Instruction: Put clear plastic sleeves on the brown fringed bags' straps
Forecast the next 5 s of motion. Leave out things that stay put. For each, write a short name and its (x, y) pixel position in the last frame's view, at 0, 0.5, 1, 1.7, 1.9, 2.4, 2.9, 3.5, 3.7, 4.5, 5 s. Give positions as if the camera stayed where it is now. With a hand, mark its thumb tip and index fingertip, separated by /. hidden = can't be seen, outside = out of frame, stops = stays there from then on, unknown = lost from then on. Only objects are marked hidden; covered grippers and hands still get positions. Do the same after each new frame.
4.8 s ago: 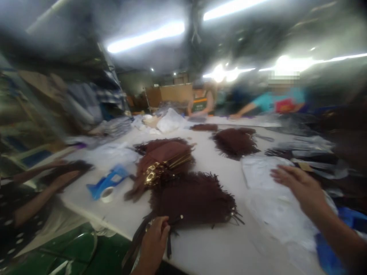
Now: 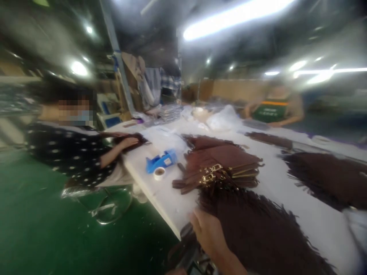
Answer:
clear plastic sleeve: hidden hidden (172, 241) outside outside outside outside outside outside outside outside
brown bag strap with gold clasp: hidden hidden hidden outside outside (215, 274) outside outside outside stops
right hand: (191, 214)/(193, 223) (158, 180)/(157, 171) (169, 189)/(171, 193) outside outside (221, 253)/(220, 265) (225, 258)/(221, 269) (219, 268)/(216, 268) (218, 264)/(215, 269) (217, 260)/(217, 265) (218, 259)/(216, 263)

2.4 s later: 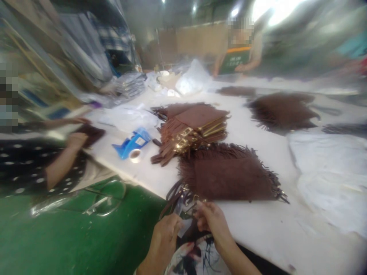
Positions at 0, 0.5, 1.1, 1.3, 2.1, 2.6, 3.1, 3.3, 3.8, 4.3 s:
clear plastic sleeve: (184, 227) (179, 231) (182, 234) (185, 232) (191, 237) (190, 237) (190, 238) (190, 239) stops
left hand: (182, 221)/(183, 231) (176, 227)/(176, 235) (178, 229)/(180, 236) (183, 231)/(183, 236) (186, 232)/(190, 235) (188, 231)/(190, 236) (190, 230)/(190, 237) stops
right hand: (199, 200)/(201, 207) (201, 203)/(200, 210) (197, 211)/(196, 211) (196, 209)/(196, 212) stops

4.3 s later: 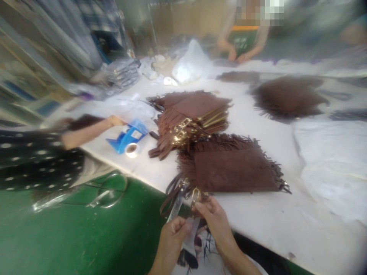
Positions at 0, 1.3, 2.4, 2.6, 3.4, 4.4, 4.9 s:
clear plastic sleeve: (191, 234) (190, 232) (191, 227) (192, 225) (206, 225) (207, 210) (207, 207)
brown bag strap with gold clasp: (198, 212) (198, 211) (199, 209) (199, 209) (204, 209) (206, 204) (206, 203)
left hand: (190, 223)/(191, 230) (188, 222)/(189, 231) (189, 217)/(190, 229) (191, 214)/(191, 228) (204, 209)/(207, 215) unknown
right hand: (197, 202)/(199, 202) (199, 200)/(200, 200) (199, 200)/(200, 200) (200, 202)/(200, 201) (212, 212)/(211, 216) (210, 198)/(208, 199) (209, 200)/(206, 200)

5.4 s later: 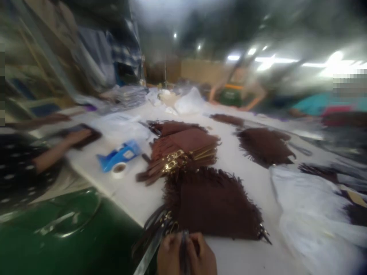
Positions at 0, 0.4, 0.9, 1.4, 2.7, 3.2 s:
clear plastic sleeve: (184, 251) (183, 258) (185, 261) (184, 261) (183, 266) (184, 258)
brown bag strap with gold clasp: (184, 244) (183, 249) (185, 252) (184, 254) (184, 256) (183, 249)
left hand: (184, 233)/(182, 242) (181, 239)/(181, 241) (182, 240)/(181, 246) (182, 244)/(182, 250) (185, 244)/(184, 249) (184, 242)/(184, 249)
right hand: (189, 240)/(186, 245) (188, 240)/(187, 245) (189, 243)/(188, 250) (188, 248)/(188, 256) (189, 248)/(182, 251) (188, 245)/(181, 245)

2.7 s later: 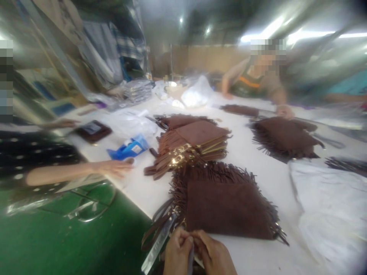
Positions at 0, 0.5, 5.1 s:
clear plastic sleeve: (191, 257) (191, 249) (190, 270)
brown bag strap with gold clasp: (192, 247) (191, 241) (191, 261)
left hand: (193, 236)/(191, 240) (192, 234)/(192, 241) (198, 245)/(196, 245)
right hand: (197, 240)/(189, 243) (196, 238)/(189, 237) outside

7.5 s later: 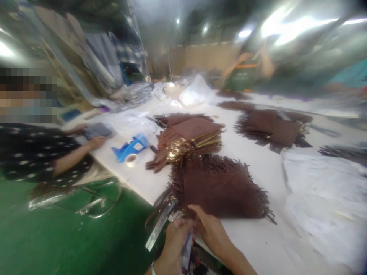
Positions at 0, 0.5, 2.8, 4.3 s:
left hand: (192, 220)/(192, 227) (191, 223)/(190, 225) (185, 225)/(182, 229) (186, 224)/(189, 233)
right hand: (196, 222)/(189, 209) (199, 228)/(190, 214) (185, 221)/(192, 233) (186, 224)/(193, 237)

